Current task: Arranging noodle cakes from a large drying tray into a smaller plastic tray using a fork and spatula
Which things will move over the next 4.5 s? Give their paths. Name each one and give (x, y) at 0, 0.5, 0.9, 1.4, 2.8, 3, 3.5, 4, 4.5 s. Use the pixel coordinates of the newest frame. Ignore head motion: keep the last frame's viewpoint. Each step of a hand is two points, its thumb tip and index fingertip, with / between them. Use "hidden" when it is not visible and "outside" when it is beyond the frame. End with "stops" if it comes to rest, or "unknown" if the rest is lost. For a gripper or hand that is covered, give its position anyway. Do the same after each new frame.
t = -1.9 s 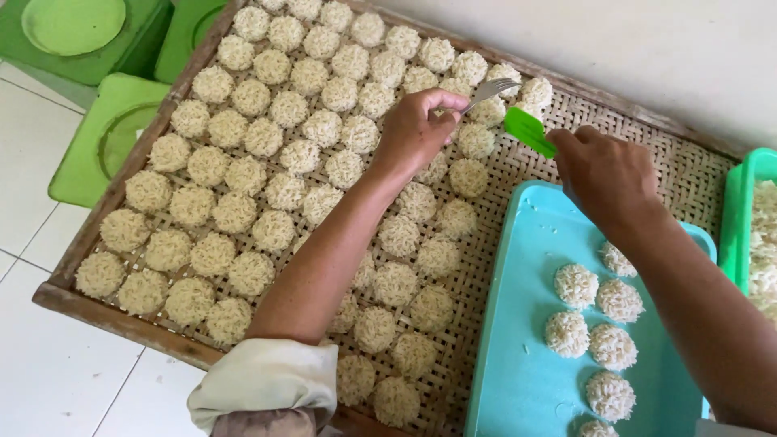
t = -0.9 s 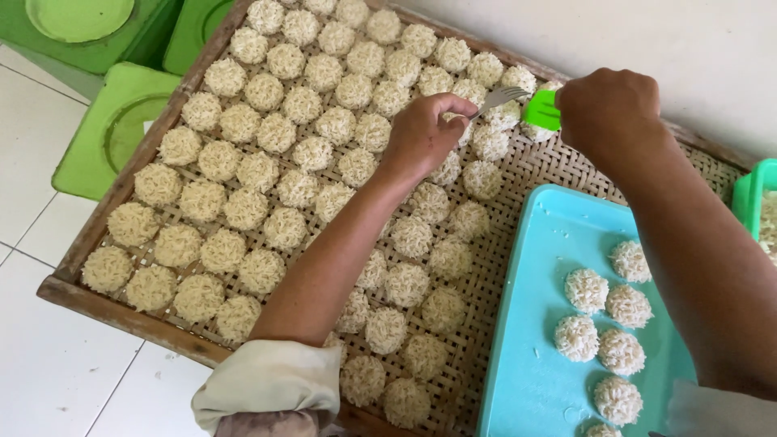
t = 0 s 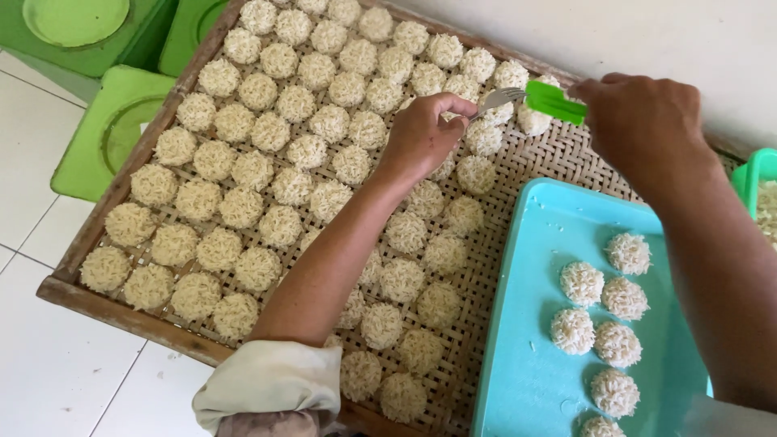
metal fork: (492, 101) (496, 104) (508, 168) (522, 315) (526, 335) (528, 334) (522, 320) (536, 324) (537, 303)
green plastic spatula: (565, 107) (549, 132) (658, 198) (660, 376) (624, 329) (603, 335) (608, 355) (609, 368) (598, 346)
round noodle cake: (572, 330) (572, 330) (572, 330) (572, 330) (575, 338) (579, 344) (583, 339) (578, 340) (583, 345)
left hand: (463, 125)/(471, 116) (466, 129)/(474, 117) (472, 188)/(480, 177) (490, 315)/(496, 310) (496, 329)/(499, 324) (496, 328)/(502, 324) (496, 314)/(497, 317) (504, 321)/(510, 321) (503, 308)/(509, 300)
right hand: (607, 105)/(579, 83) (607, 132)/(572, 118) (719, 219)/(691, 188) (706, 411)/(686, 378) (664, 353)/(637, 326) (654, 372)/(627, 345) (687, 404)/(636, 361) (693, 427)/(640, 382) (670, 391)/(622, 354)

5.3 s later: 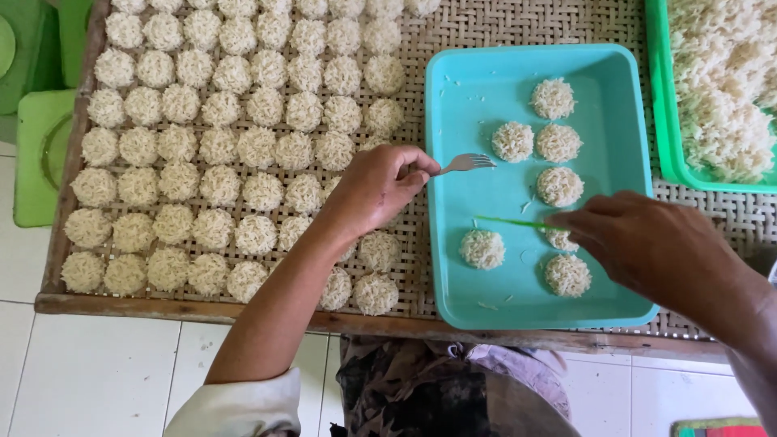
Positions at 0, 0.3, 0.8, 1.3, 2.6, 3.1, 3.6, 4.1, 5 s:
metal fork: (456, 164) (459, 165) (463, 173) (466, 184) (460, 170) (460, 171) (457, 173) (457, 179) (426, 242)
green plastic spatula: (526, 223) (512, 241) (587, 203) (551, 239) (510, 223) (522, 256) (513, 240) (503, 252) (522, 229)
round noodle cake: (482, 249) (489, 257) (490, 269) (490, 269) (461, 236) (472, 226) stops
left hand: (423, 178)/(431, 174) (425, 182)/(434, 176) (432, 188)/(439, 180) (434, 196)/(441, 190) (430, 184)/(438, 178) (429, 183)/(439, 178) (427, 188)/(434, 184) (429, 188)/(435, 186) (397, 250)/(402, 248)
right hand: (584, 240)/(552, 221) (592, 247)/(537, 231) (643, 214)/(621, 196) (610, 254)/(580, 230) (572, 241)/(538, 223) (575, 286)/(553, 249) (576, 266)/(544, 238) (578, 297)/(536, 256) (595, 273)/(559, 241)

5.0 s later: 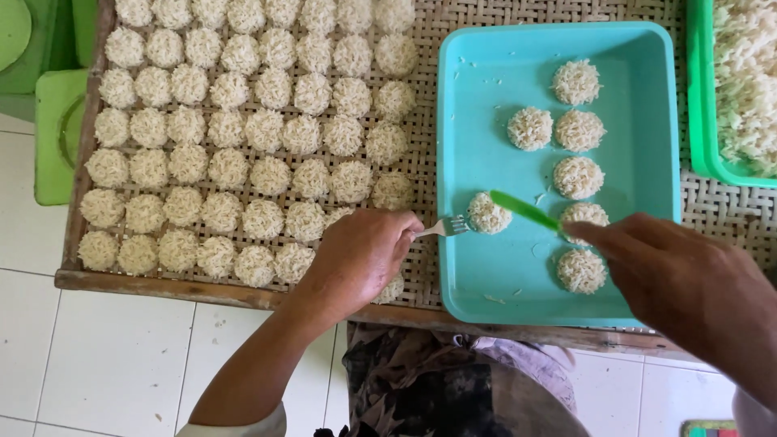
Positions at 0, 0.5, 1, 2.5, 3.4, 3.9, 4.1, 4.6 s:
metal fork: (437, 228) (438, 223) (437, 226) outside outside outside outside outside
green plastic spatula: (539, 216) (596, 211) (558, 205) outside outside outside outside outside
round noodle cake: (489, 212) (489, 215) (483, 214) outside outside outside outside outside
left hand: (407, 236)/(412, 233) (407, 231)/(413, 228) (407, 237)/(414, 233) outside outside outside outside outside
right hand: (616, 263)/(578, 229) (670, 215)/(632, 198) (609, 198)/(585, 189) outside outside outside outside outside

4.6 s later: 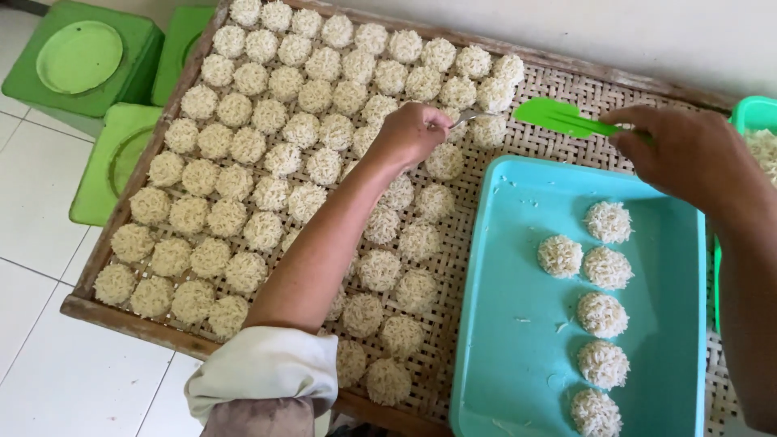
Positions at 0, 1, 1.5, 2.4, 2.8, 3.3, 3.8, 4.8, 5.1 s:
metal fork: (466, 115) (472, 117) (469, 119) (462, 117) (462, 125) (454, 124) (456, 126) (443, 101) (442, 102)
green plastic spatula: (573, 120) (527, 133) (527, 131) (540, 122) (522, 125) (516, 126) (516, 130) (508, 104) (495, 112)
left hand: (439, 135)/(448, 130) (451, 136)/(454, 157) (447, 145)/(448, 154) (443, 139)/(449, 157) (444, 143)/(449, 160) (441, 148)/(443, 160) (440, 147)/(440, 153) (414, 133)/(409, 157) (411, 135)/(408, 159)
right hand: (619, 135)/(614, 116) (564, 153)/(552, 133) (568, 147)/(554, 132) (587, 118)/(574, 117) (564, 134)/(554, 120) (556, 138)/(543, 120) (555, 140)/(543, 121) (558, 105)/(536, 93) (542, 106)/(523, 103)

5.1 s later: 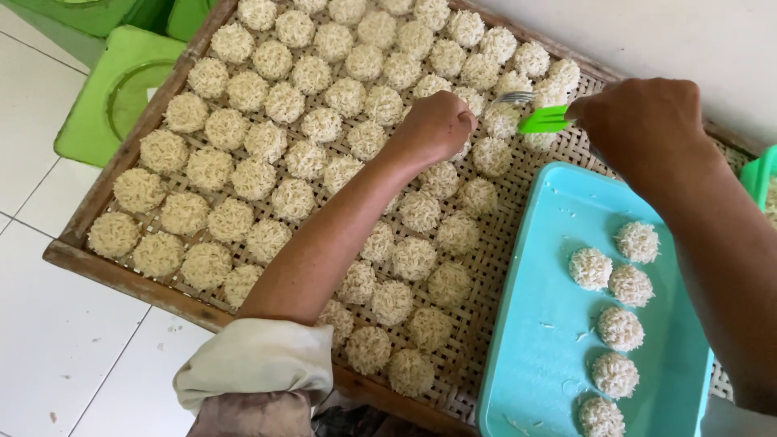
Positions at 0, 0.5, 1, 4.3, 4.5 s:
metal fork: (505, 98) (502, 100) (450, 143) (570, 343) (574, 355)
green plastic spatula: (552, 119) (554, 123) (565, 140) outside outside
turquoise plastic tray: (602, 318) (602, 318) (602, 318) (640, 394) (667, 381)
round noodle cake: (540, 135) (532, 135) (516, 130) (546, 172) (546, 172)
left hand: (463, 126)/(455, 150) (461, 132)/(446, 150) (430, 193)/(434, 197) (527, 349)/(526, 343) (532, 369)/(541, 350)
right hand: (606, 122)/(583, 115) (619, 134)/(581, 109) (638, 140)/(601, 117) outside outside

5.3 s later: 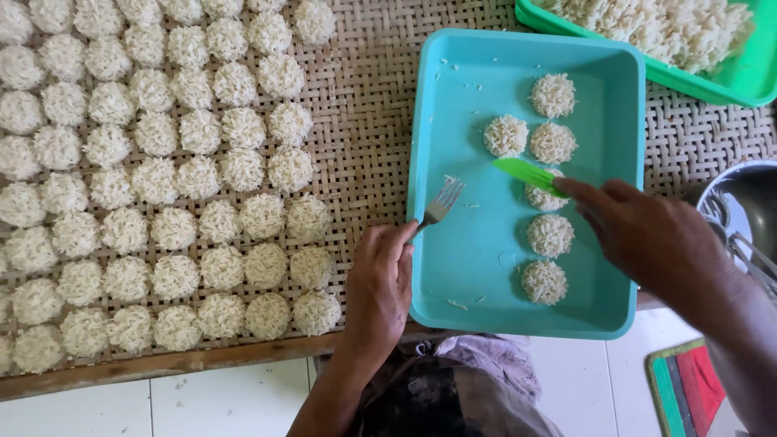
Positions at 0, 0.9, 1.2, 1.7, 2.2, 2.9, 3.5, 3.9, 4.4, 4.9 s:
green plastic spatula: (541, 178) (598, 118) (597, 122) (574, 104) (535, 81) (541, 83) (515, 131) (506, 136) (529, 133) (565, 128)
round noodle cake: (505, 136) (516, 143) (516, 140) (515, 138) (514, 138) (510, 141) (491, 169) stops
right hand: (591, 222)/(569, 183) (645, 101)/(634, 90) (645, 98)/(630, 93) (636, 79)/(600, 76) (587, 53)/(555, 44) (580, 47)/(563, 46) (574, 112)/(545, 102) (564, 135)/(530, 134) (588, 129)/(555, 123) (607, 122)/(589, 112)

